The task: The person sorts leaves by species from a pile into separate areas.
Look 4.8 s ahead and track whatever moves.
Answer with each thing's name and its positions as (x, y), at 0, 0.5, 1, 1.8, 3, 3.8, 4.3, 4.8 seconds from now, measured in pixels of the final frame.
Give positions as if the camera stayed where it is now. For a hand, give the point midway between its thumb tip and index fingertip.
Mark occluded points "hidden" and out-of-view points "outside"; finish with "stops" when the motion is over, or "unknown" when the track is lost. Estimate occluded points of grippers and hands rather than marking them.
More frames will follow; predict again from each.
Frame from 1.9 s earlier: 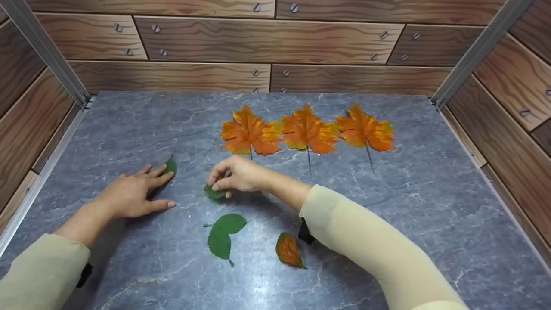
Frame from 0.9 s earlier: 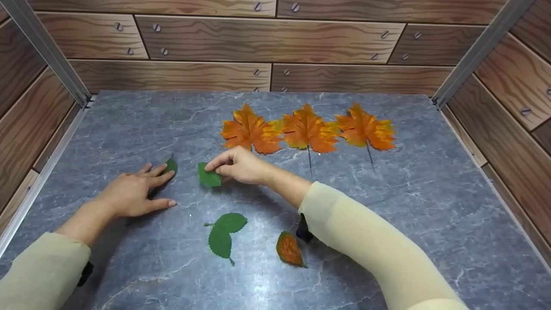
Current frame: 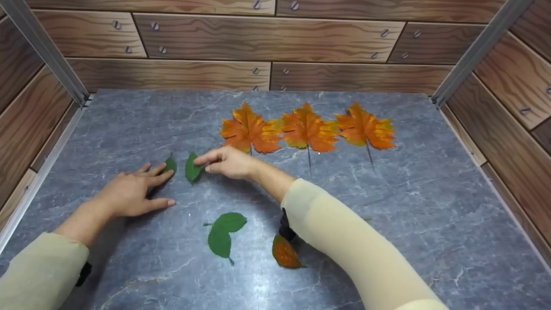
right hand: (211, 170) (209, 174) (211, 173) (218, 176) (232, 221) (232, 224) stops

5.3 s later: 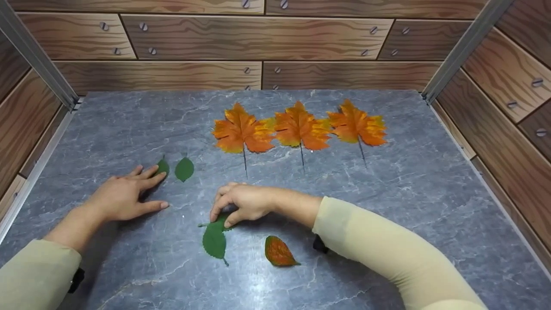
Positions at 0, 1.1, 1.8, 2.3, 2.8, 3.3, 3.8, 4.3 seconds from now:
small green leaf: (221, 221) (220, 224) (219, 198) (209, 173) (203, 167) stops
right hand: (229, 226) (232, 224) (228, 202) (223, 174) stops

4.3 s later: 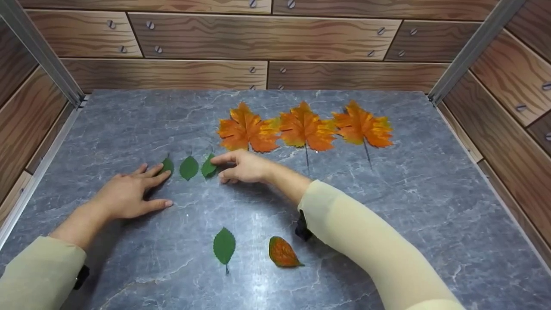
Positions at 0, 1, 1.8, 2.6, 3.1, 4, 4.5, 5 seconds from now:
small green leaf: (224, 245) (224, 245) (224, 245) (222, 246) (223, 245) (224, 245) (225, 245) (223, 233)
right hand: (226, 173) (233, 203) (229, 241) (228, 244) (228, 242) (229, 242) (229, 241) (231, 227)

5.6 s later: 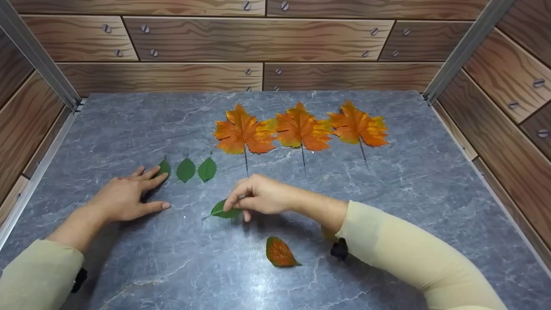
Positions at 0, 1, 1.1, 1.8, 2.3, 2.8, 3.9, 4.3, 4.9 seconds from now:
small green leaf: (225, 209) (223, 166) stops
right hand: (239, 211) (239, 177) (239, 177) (239, 177) (240, 178) (241, 177) (265, 173) (320, 188) (362, 217)

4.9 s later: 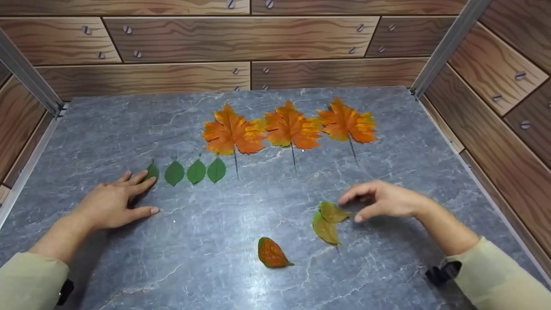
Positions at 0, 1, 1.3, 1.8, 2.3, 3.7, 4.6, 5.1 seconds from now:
orange oval leaf with yellow-green underside: (334, 213) (346, 185) (348, 180) (345, 176) (341, 179) stops
right hand: (353, 214) (357, 188) (356, 171) (351, 167) (345, 176) (345, 184) stops

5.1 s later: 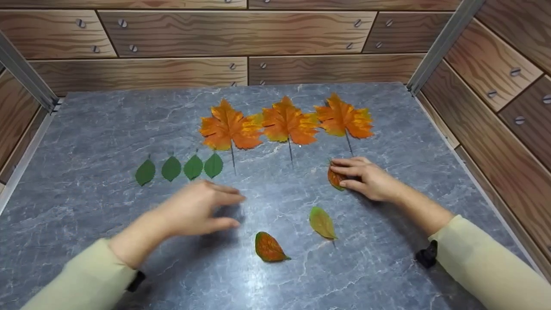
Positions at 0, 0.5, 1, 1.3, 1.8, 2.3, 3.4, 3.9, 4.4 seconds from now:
orange oval leaf with green edge: (269, 247) (269, 247) (271, 248) (270, 246) (297, 184) (310, 174) (315, 175) stops
left hand: (252, 213) (284, 239) (284, 249) (282, 243) (305, 191) (318, 178) (323, 181) (324, 210) (335, 229)

